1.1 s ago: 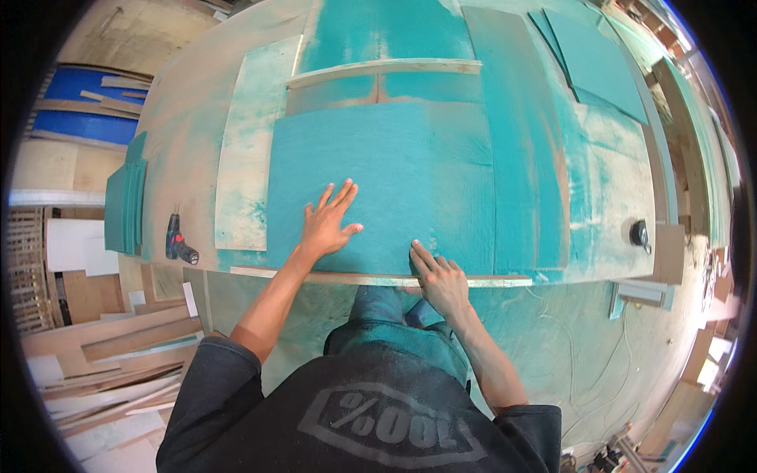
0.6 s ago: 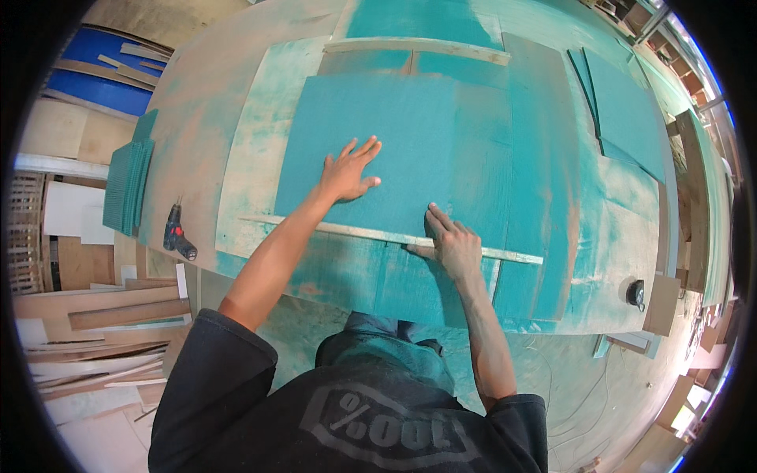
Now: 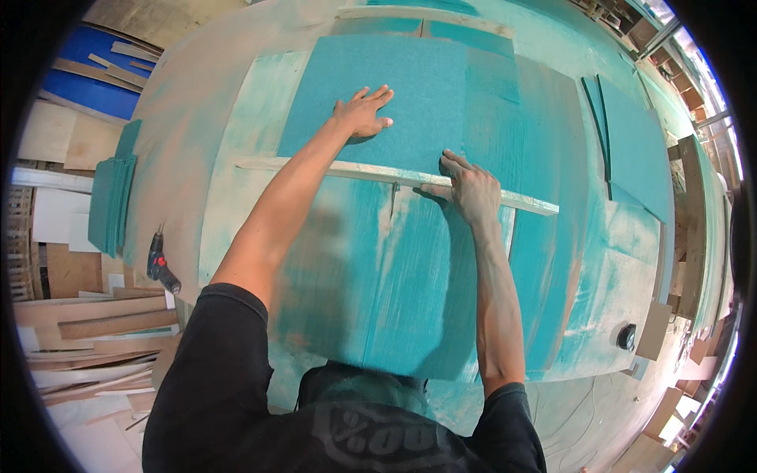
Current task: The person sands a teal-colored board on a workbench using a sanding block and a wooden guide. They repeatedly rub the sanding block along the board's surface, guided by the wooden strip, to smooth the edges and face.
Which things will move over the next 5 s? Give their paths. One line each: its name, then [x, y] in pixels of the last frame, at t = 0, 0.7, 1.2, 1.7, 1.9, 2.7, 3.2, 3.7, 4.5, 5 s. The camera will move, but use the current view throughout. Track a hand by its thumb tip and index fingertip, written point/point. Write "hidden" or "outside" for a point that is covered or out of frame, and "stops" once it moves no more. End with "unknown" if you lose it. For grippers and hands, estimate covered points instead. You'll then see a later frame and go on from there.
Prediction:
teal square board: [378, 99] [371, 132] [345, 275] [341, 293] [343, 297] [351, 292] [351, 296] [348, 297] [361, 197] [378, 113]
wooden sled with guide strips: [396, 176] [388, 218] [358, 361] [353, 374] [354, 378] [357, 381] [357, 381] [357, 381] [379, 298] [399, 194]
small dark sanding block: [447, 164] [446, 209] [411, 356] [407, 370] [420, 369] [420, 364] [420, 368] [406, 369] [424, 279] [445, 181]
left hand: [387, 122]/[389, 92] [385, 157]/[386, 124] unknown
right hand: [426, 189]/[448, 160] [427, 233]/[447, 204] [396, 375]/[411, 350] [389, 389]/[408, 365] [401, 374]/[424, 353] [409, 367]/[431, 346] [412, 372]/[430, 352] [382, 390]/[414, 355] [401, 306]/[430, 265] [419, 211]/[449, 169]

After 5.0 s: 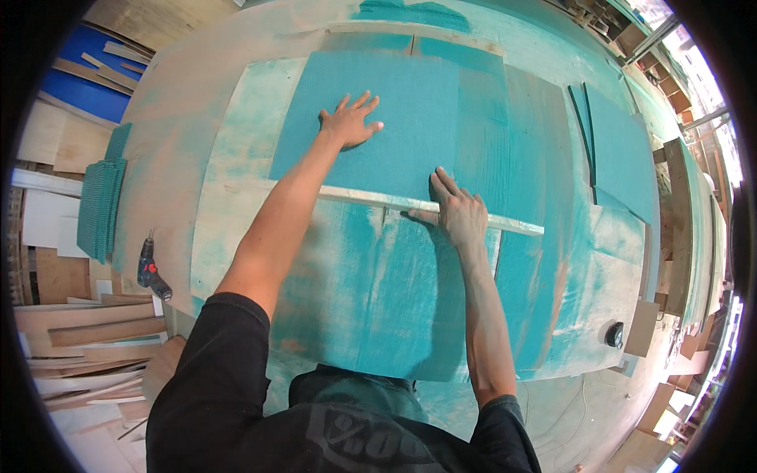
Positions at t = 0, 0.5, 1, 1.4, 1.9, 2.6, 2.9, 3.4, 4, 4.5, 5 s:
teal square board: [370, 122] [376, 90] [351, 205] [340, 299] [340, 304] [346, 299] [347, 302] [347, 306] [344, 310] [346, 278] [360, 200]
wooden sled with guide strips: [390, 201] [388, 160] [360, 305] [348, 391] [348, 396] [348, 396] [348, 396] [348, 396] [348, 396] [353, 376] [368, 299]
small dark sanding block: [435, 188] [446, 152] [426, 290] [403, 376] [419, 372] [417, 369] [416, 374] [415, 379] [398, 385] [401, 363] [416, 288]
left hand: [378, 124]/[374, 98] [383, 97]/[378, 75] unknown
right hand: [410, 218]/[439, 176] [424, 176]/[449, 142] [404, 313]/[430, 278] [383, 392]/[407, 367] [404, 375]/[422, 362] [410, 369]/[427, 352] [409, 374]/[427, 357] [407, 379]/[422, 365] [381, 400]/[401, 373] [392, 379]/[402, 358] [407, 306]/[421, 282]

